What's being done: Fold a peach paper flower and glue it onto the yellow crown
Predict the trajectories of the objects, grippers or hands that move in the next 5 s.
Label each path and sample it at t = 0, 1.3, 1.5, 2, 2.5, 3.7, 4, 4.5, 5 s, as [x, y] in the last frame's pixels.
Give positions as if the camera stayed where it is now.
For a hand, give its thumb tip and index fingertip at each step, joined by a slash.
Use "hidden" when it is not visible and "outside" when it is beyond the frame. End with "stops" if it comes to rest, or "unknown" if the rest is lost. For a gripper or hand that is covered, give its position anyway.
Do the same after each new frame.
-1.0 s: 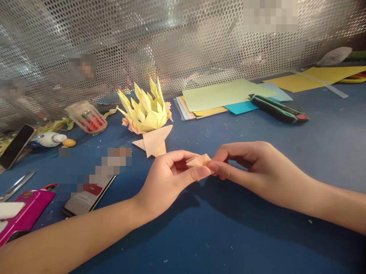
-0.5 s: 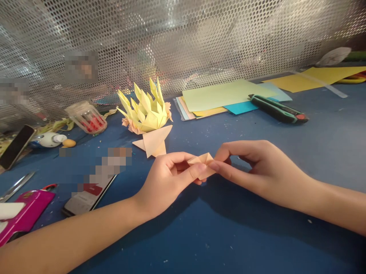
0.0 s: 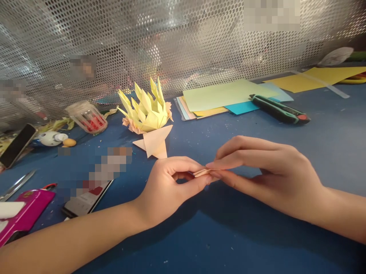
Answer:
small folded peach paper flower: [203, 172] [201, 170] [201, 171] [202, 182] [204, 166] [207, 158] [206, 157] [207, 158] [204, 163]
left hand: [213, 178]/[216, 188] [212, 172]/[210, 182] [212, 172]/[207, 184] [211, 184]/[206, 196] [209, 165]/[200, 157] [206, 173]/[212, 169] [210, 172]/[212, 169] [211, 167]/[211, 168] [206, 173]/[203, 178]
right hand: [214, 172]/[209, 174] [210, 176]/[210, 172] [209, 180]/[216, 179] [211, 194]/[222, 190] [209, 179]/[209, 175] [206, 176]/[208, 171] [210, 166]/[210, 172] [208, 162]/[209, 169] [214, 170]/[210, 173]

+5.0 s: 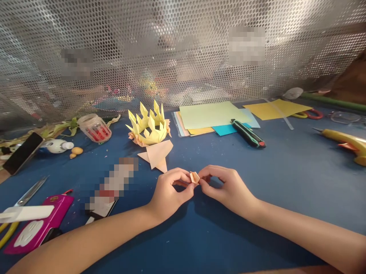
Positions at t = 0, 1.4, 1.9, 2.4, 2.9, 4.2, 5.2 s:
small folded peach paper flower: [194, 178] [190, 170] [193, 176] [193, 179] [193, 174] [190, 177] [187, 171]
left hand: [195, 185]/[193, 189] [195, 180]/[193, 177] [199, 182]/[179, 177] [197, 180]/[188, 178] [196, 183]/[198, 168] [190, 178]/[191, 166] [187, 169]/[189, 162]
right hand: [200, 183]/[198, 185] [197, 178]/[197, 179] [195, 176]/[194, 176] [197, 178]/[198, 184] [199, 174]/[202, 182] [195, 179]/[189, 183] [199, 175]/[188, 179]

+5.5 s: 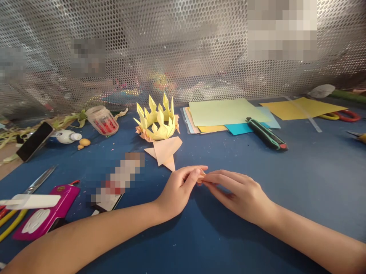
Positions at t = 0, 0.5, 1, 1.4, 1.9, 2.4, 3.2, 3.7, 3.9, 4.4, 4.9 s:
small folded peach paper flower: [201, 177] [203, 182] [201, 196] [208, 178] [207, 175] [207, 177] [206, 177] [208, 179] [209, 181] [207, 174] [206, 175]
left hand: [200, 168]/[210, 170] [202, 178]/[210, 191] [202, 180]/[193, 203] [203, 170]/[209, 187] [211, 177]/[210, 177] [209, 175]/[208, 180] [213, 181]/[211, 170] [213, 174]/[214, 177] [213, 172]/[212, 185] [212, 174]/[212, 167] [212, 177]/[209, 170]
right hand: [210, 181]/[203, 183] [215, 182]/[207, 185] [216, 198]/[201, 192] [219, 178]/[216, 186] [216, 176]/[214, 180] [214, 177]/[210, 183] [208, 173]/[209, 183] [214, 181]/[214, 186] [220, 183]/[212, 185] [219, 180]/[212, 182] [214, 173]/[214, 182]

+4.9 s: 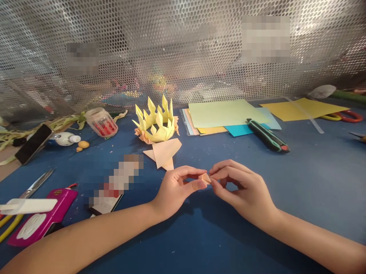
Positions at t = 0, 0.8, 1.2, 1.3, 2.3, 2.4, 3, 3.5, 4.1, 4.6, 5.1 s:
small folded peach paper flower: [205, 179] [205, 186] [205, 177] [204, 176] [205, 180] [203, 180] hidden hidden hidden [190, 183] [208, 198]
yellow paper crown: [156, 124] [156, 124] [156, 124] [156, 124] [156, 124] [156, 124] [156, 124] [156, 124] [172, 119] [235, 148] [237, 148]
yellow hot glue gun: [362, 138] [362, 138] [362, 138] [362, 138] [362, 138] [362, 138] [362, 138] [362, 138] [362, 138] [362, 138] outside
left hand: [211, 181]/[208, 173] [211, 174]/[202, 176] [213, 179]/[205, 176] [214, 183]/[206, 173] [207, 171]/[209, 172] [205, 173]/[207, 173] [203, 174]/[201, 178] [211, 184]/[209, 183] [204, 181]/[206, 174] [207, 183]/[198, 177] [216, 197]/[209, 194]
right hand: [213, 177]/[214, 185] [215, 188]/[208, 191] [214, 178]/[210, 183] [213, 176]/[211, 180] [213, 192]/[206, 194] [213, 196]/[208, 196] [201, 195]/[200, 193] [178, 135]/[178, 128] [191, 136]/[192, 129] [261, 171]/[261, 162] outside

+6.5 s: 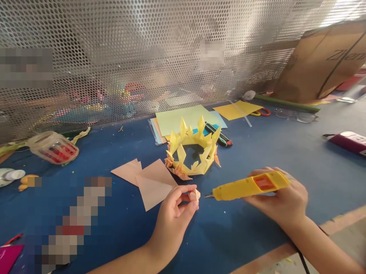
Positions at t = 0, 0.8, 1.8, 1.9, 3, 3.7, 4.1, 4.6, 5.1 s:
small folded peach paper flower: [195, 196] [195, 197] [195, 196] [195, 196] [196, 197] [194, 195] [204, 208] [205, 211] [220, 213]
yellow hot glue gun: [252, 186] [242, 186] [244, 190] [246, 191] [242, 180] [275, 144] [276, 147] stops
left hand: [200, 197]/[197, 190] [201, 198]/[195, 193] [200, 200]/[194, 194] [200, 199]/[194, 194] [204, 199]/[193, 195] [201, 195]/[194, 189] [208, 209]/[205, 204] [208, 212]/[206, 207] [209, 207]/[206, 203]
right hand: [238, 181]/[250, 182] [234, 181]/[247, 184] [239, 184]/[243, 182] [241, 182]/[242, 181] [244, 173]/[246, 174] [278, 135]/[286, 131] [224, 232]/[209, 226] [228, 227]/[210, 224] [238, 225]/[228, 224]

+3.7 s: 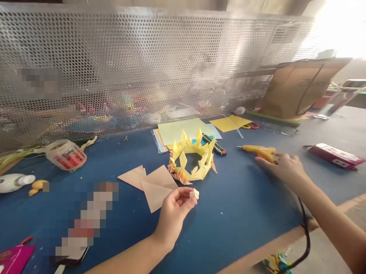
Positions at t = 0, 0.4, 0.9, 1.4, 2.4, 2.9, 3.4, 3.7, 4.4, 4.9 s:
small folded peach paper flower: [194, 195] [204, 204] [204, 206] [216, 208] [245, 216] [228, 205] [219, 202] [219, 201] stops
yellow paper crown: [192, 159] [192, 159] [192, 159] [192, 159] [196, 164] [207, 171] stops
left hand: [200, 194]/[194, 191] [206, 203]/[204, 202] [207, 205]/[205, 205] [207, 201]/[205, 202] [194, 185]/[200, 190] [204, 194]/[214, 202] [200, 198]/[211, 202] [200, 198]/[213, 203] [202, 198]/[214, 203] [202, 198]/[215, 201]
right hand: [263, 145]/[269, 143] [220, 224]/[208, 218] [223, 220]/[209, 216] [231, 218]/[223, 215] [261, 233]/[254, 224] [240, 221]/[229, 212] [232, 218]/[220, 209] [232, 217]/[219, 205] [229, 215]/[217, 204] [229, 216]/[217, 205]

